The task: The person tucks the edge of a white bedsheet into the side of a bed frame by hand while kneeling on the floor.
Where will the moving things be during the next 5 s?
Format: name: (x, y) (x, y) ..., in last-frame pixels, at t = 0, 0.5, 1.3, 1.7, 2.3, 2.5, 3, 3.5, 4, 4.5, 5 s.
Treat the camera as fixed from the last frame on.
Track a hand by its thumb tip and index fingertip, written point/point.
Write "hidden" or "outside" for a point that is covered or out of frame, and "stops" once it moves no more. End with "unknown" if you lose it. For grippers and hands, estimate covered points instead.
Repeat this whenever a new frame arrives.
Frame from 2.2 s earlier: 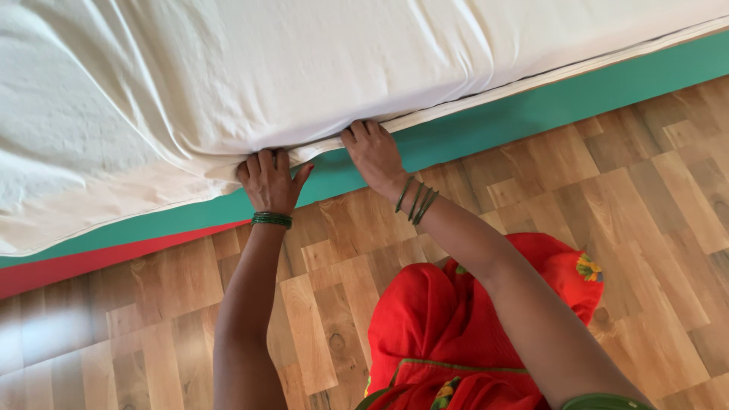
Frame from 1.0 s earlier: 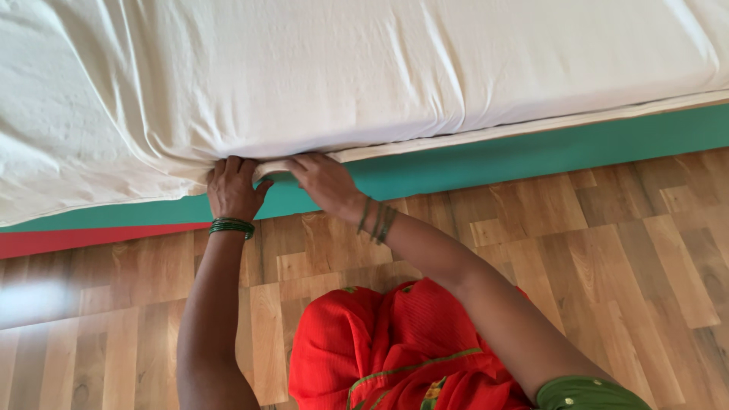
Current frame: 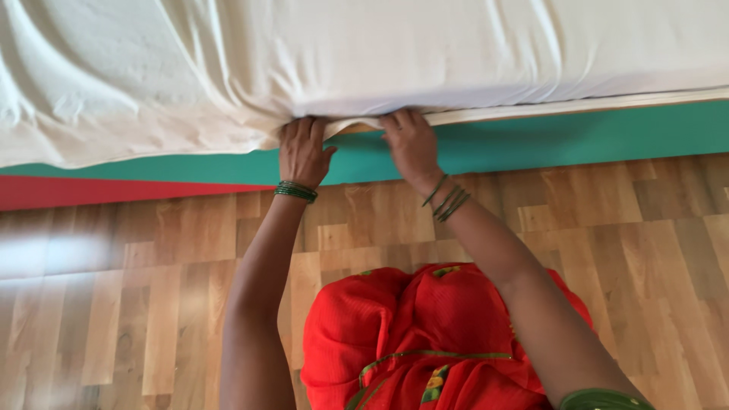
white bedsheet: (325, 61) (322, 79) (308, 71) (308, 71) (312, 63) (319, 62) (322, 63) (331, 61) (336, 60) (353, 67) (362, 66)
left hand: (334, 148)/(324, 124) (234, 100)/(235, 97) (278, 138)/(278, 122) (296, 149)/(283, 121) (297, 151)/(280, 124) (298, 152)/(280, 127) (308, 150)/(274, 127) (305, 151)/(271, 132) (314, 154)/(302, 128) (310, 149)/(304, 125) (315, 152)/(307, 131)
right hand: (387, 136)/(382, 119) (333, 116)/(330, 98) (304, 143)/(295, 126) (304, 147)/(292, 121) (321, 135)/(314, 122) (323, 139)/(316, 123) (340, 151)/(339, 123) (354, 146)/(351, 131) (353, 143)/(350, 128) (388, 147)/(388, 126) (420, 136)/(420, 121)

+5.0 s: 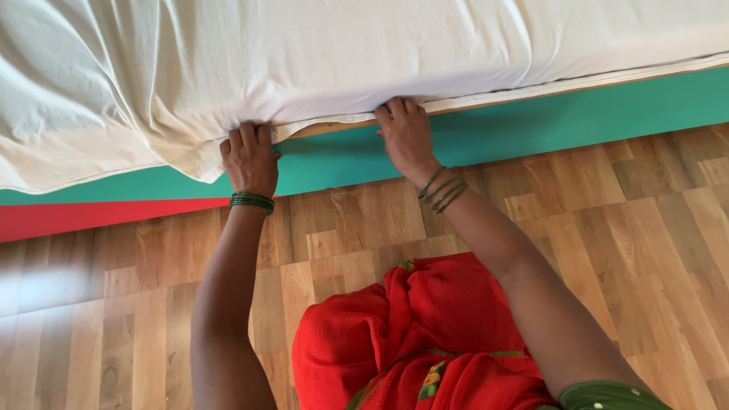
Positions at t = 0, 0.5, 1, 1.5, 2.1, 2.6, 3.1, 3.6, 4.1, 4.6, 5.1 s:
white bedsheet: (313, 61) (296, 66) (281, 76) (247, 18) outside outside outside outside outside outside outside
left hand: (276, 155)/(264, 133) (278, 150)/(265, 132) (276, 153)/(264, 126) (264, 154)/(264, 136) (284, 120)/(247, 61) (243, 31)/outside (242, 58)/(227, 17) (236, 89)/(240, 85) (231, 63)/(231, 61) (227, 20)/(226, 14) (202, 34)/(200, 47)
right hand: (381, 129)/(379, 113) (360, 130)/(360, 111) (303, 89)/(313, 47) (306, 97)/(304, 53) (277, 68)/(267, 43) (248, 44)/outside (240, 63)/(235, 24) (259, 61)/(267, 71) (268, 57)/(267, 37) (273, 13)/(280, 41) (313, 8)/(310, 16)

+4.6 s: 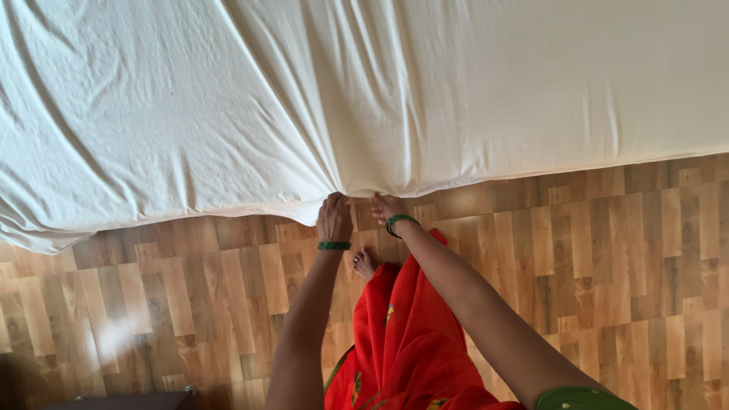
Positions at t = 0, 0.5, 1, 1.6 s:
white bedsheet: (353, 100) (350, 96) (344, 102) (336, 110)
left hand: (347, 205)/(346, 199) (325, 196)/(321, 198) (314, 197)/(315, 199) (301, 204)/(304, 211)
right hand: (370, 189)/(370, 195) (394, 185)/(391, 185) (402, 187)/(399, 189) (400, 190)/(399, 192)

